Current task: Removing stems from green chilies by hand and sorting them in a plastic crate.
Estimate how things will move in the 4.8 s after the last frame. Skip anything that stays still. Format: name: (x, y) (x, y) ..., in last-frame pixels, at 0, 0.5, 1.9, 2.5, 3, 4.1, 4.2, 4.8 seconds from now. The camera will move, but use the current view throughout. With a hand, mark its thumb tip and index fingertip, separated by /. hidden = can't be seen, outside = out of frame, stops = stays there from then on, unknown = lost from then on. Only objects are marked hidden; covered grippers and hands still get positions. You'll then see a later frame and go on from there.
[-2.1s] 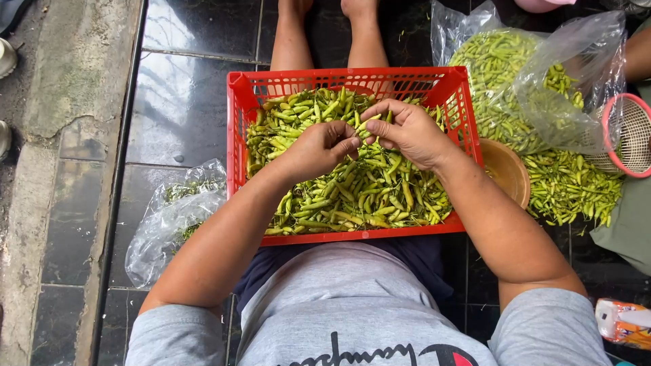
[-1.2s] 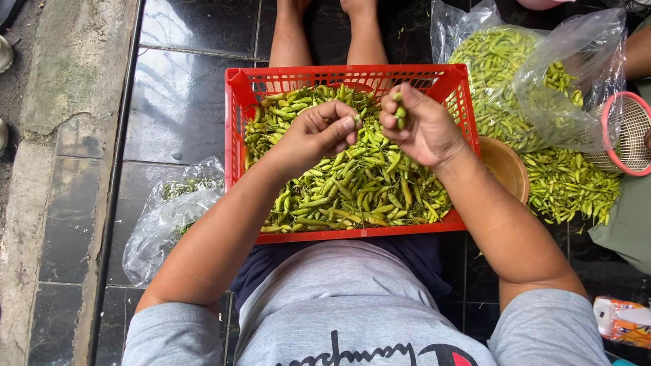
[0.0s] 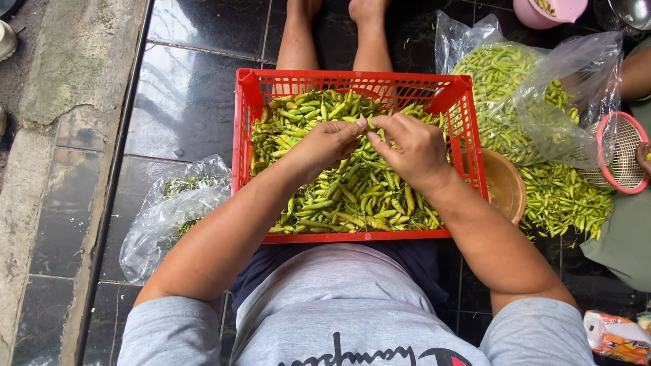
small bunch of green chilies: (370, 123) (366, 123) (397, 152) (388, 136) (399, 123) (506, 105) (535, 113) hidden
left hand: (362, 122)/(359, 148) (374, 131)/(361, 148) (379, 150)/(380, 146) (380, 162)/(368, 173) (369, 139)/(369, 147) (345, 132)/(349, 135) (345, 135)/(350, 133) (343, 120)/(350, 126)
right hand: (374, 130)/(374, 121) (377, 128)/(371, 124) (384, 126)/(374, 126) (365, 144)/(368, 140) (391, 118)/(391, 115) (496, 103)/(492, 95) (522, 113)/(519, 105) (525, 151)/(534, 136)

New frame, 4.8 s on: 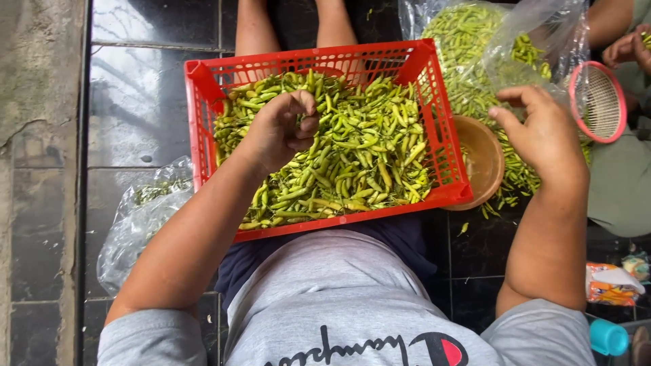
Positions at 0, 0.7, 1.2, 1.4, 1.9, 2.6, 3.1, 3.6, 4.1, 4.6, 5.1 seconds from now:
handful of green chilies: hidden hidden (331, 109) (331, 111) (329, 118) (331, 117) (328, 126) (325, 134) (350, 109) stops
left hand: (299, 102)/(307, 109) (293, 105)/(306, 109) (314, 116)/(323, 127) (325, 117)/(322, 127) (326, 124)/(323, 133) (323, 125)/(328, 133) (301, 96)/(301, 114) (299, 96)/(303, 107) (336, 132)/(338, 138) (342, 139)/(343, 145) (295, 109)/(306, 108)
right hand: (494, 113)/(502, 97) (322, 161)/(322, 160) (342, 106)/(328, 101) (339, 109)/(326, 101) (333, 118)/(324, 110) (336, 110)/(329, 111) (315, 157)/(318, 157) (336, 138)/(331, 140) (345, 110)/(339, 103) (350, 102)/(344, 113) (334, 120)/(332, 123)

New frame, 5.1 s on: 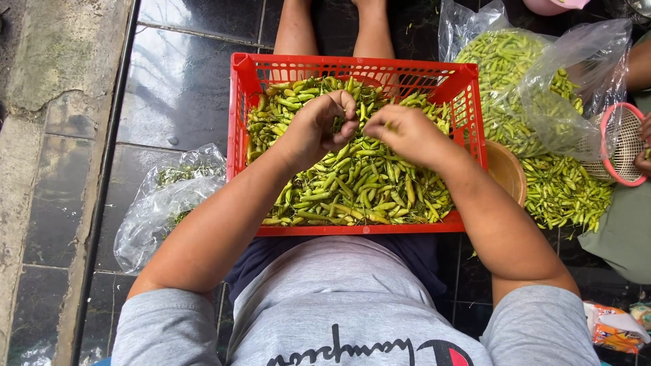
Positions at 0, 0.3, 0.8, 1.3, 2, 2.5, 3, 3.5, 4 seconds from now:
handful of green chilies: (386, 121) (386, 118) (384, 113) (399, 126) hidden hidden (393, 117) (406, 111) hidden
bunch of chili stems: (335, 124) (337, 121) hidden hidden (325, 110) hidden hidden hidden hidden
left hand: (340, 111)/(350, 111) (347, 108)/(358, 114) (374, 132)/(379, 141) (380, 133)/(383, 135) (332, 89)/(338, 94) (345, 134)/(343, 135) (357, 133)/(356, 130) (348, 113)/(352, 115) (347, 124)/(356, 134)
right hand: (370, 127)/(368, 129) (375, 150)/(367, 140) (390, 119)/(383, 109) (392, 110)/(386, 109) (370, 118)/(363, 112) (353, 151)/(357, 145) (370, 120)/(371, 114) (405, 86)/(397, 89) (364, 156)/(367, 153)

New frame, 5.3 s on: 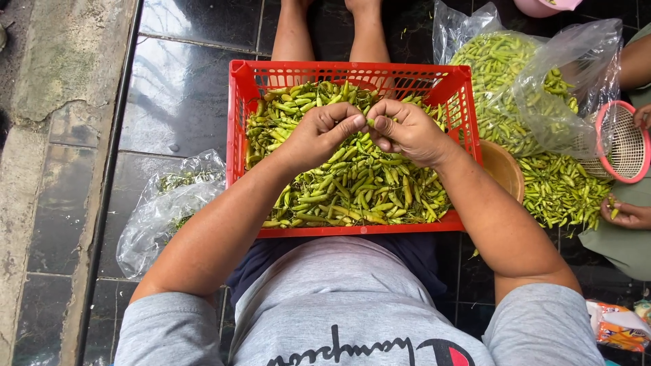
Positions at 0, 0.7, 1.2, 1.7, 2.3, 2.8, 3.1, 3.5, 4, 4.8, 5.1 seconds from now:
handful of green chilies: hidden hidden (363, 122) (378, 122) (390, 113) (382, 113) (382, 114) (398, 118) (393, 118) (384, 124) (378, 126)
left hand: (361, 120)/(365, 130) (335, 104)/(340, 117) (347, 115)/(349, 128) (357, 131)/(355, 145) (346, 152)/(344, 148) (360, 137)/(358, 136) (359, 131)/(360, 132) (352, 134)/(354, 145) (342, 179)/(329, 175) (349, 142)/(344, 144) (344, 121)/(343, 127)
right hand: (376, 118)/(372, 123) (338, 151)/(338, 153) (364, 134)/(361, 134) (367, 124)/(362, 119) (373, 113)/(371, 110) (377, 105)/(376, 109) (374, 107)/(374, 113) (394, 88)/(387, 103) (380, 107)/(381, 107) (367, 123)/(369, 123) (357, 135)/(360, 129)

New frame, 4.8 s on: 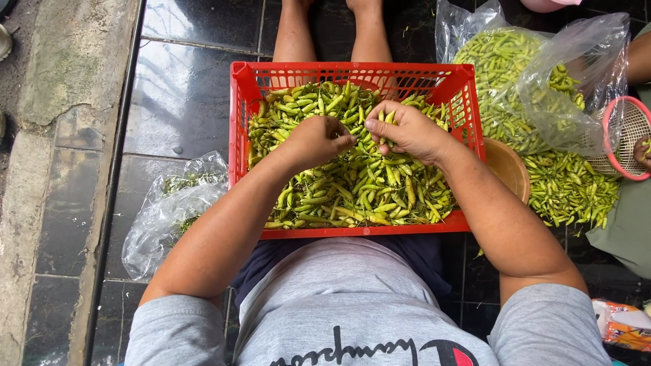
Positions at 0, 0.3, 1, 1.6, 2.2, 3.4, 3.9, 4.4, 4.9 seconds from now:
handful of green chilies: (386, 124) (379, 126) (385, 121) (383, 128) (386, 136) (385, 124) (388, 131) (390, 121) (401, 124)
left hand: (350, 142)/(345, 145) (345, 121)/(345, 127) (359, 121)/(354, 139) (361, 118)/(360, 129) (366, 130)/(363, 138) (356, 117)/(356, 122) (363, 127)/(364, 131) (359, 127)/(355, 129) (351, 106)/(350, 110)
right hand: (368, 123)/(370, 123) (359, 135)/(361, 130) (367, 119)/(366, 121) (370, 111)/(367, 123) (376, 109)/(376, 128) (370, 119)/(367, 117) (375, 121)/(371, 123) (372, 123)/(374, 119) (393, 104)/(390, 100)

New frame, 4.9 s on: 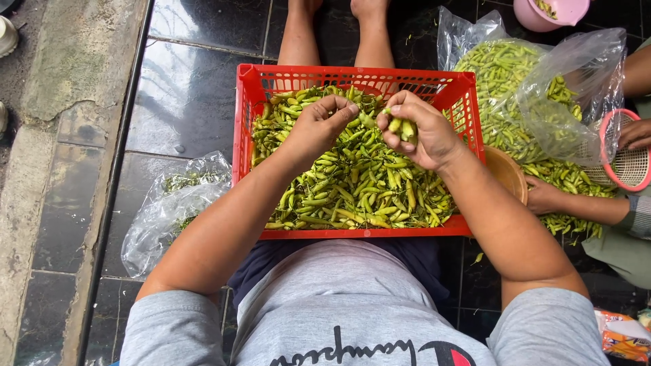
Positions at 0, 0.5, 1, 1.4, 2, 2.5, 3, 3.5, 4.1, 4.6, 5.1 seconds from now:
handful of green chilies: (403, 128) (386, 124) (393, 122) (383, 122) (388, 123) (392, 123) (393, 123) (391, 115) (416, 113) (525, 180) hidden
left hand: (354, 109)/(353, 113) (355, 109)/(353, 116) (350, 108)/(348, 115) (328, 105)/(339, 108) (352, 138)/(346, 140) (357, 125)/(355, 123) (366, 139)/(363, 139) (356, 113)/(350, 115) (355, 113)/(355, 118) (352, 117)/(355, 121) (339, 118)/(348, 119)
right hand: (395, 108)/(393, 105) (364, 131)/(367, 118) (378, 124)/(374, 114) (367, 116)/(366, 122) (369, 133)/(367, 128) (372, 131)/(372, 130) (371, 122)/(372, 125) (370, 111)/(369, 112) (390, 116)/(390, 110) (516, 187)/(518, 187) (488, 144)/(485, 132)

